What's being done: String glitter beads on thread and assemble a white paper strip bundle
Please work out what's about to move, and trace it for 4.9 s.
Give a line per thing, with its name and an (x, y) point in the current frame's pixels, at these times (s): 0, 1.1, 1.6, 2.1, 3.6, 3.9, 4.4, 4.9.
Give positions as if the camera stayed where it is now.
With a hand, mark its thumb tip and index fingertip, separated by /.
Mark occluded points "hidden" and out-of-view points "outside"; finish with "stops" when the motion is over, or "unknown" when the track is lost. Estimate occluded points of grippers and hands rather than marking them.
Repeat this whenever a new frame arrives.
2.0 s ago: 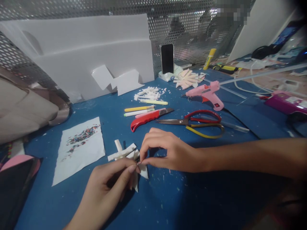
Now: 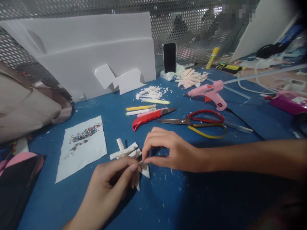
left hand: (137, 164)/(137, 184) (138, 164)/(138, 182) (138, 165)/(138, 183) (137, 165)/(138, 181) (139, 166)/(138, 183) (137, 164)/(137, 182) (137, 165)/(139, 179) (136, 165)/(139, 178)
right hand: (145, 163)/(147, 161) (145, 162)/(147, 161) (144, 163)/(147, 161) (145, 162)/(147, 162) (155, 143)/(153, 150) (152, 145)/(151, 148) (146, 161)/(147, 159) (147, 155)/(150, 156)

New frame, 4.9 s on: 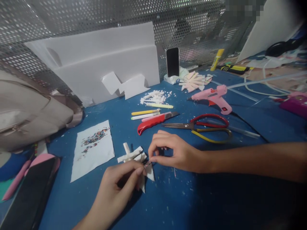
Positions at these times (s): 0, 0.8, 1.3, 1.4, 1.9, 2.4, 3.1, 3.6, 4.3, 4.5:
right hand: (152, 159)/(154, 161) (156, 143)/(159, 145) unknown

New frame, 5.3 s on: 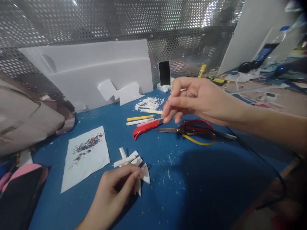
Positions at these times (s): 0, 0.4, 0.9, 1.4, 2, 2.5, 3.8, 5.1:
right hand: (166, 102)/(175, 104) (159, 121)/(169, 121) (177, 115)/(182, 115) (203, 115)/(204, 118) (201, 118)/(204, 122) (201, 115)/(203, 119) (170, 144)/(172, 146) (177, 134)/(180, 134)

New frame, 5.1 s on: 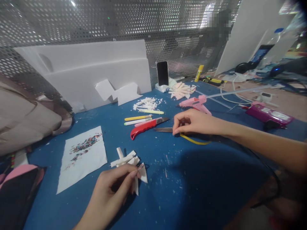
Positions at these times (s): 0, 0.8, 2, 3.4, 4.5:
right hand: (174, 134)/(177, 134) (173, 132)/(169, 130) (173, 148)/(172, 141) (173, 156)/(171, 155) (169, 136)/(166, 134)

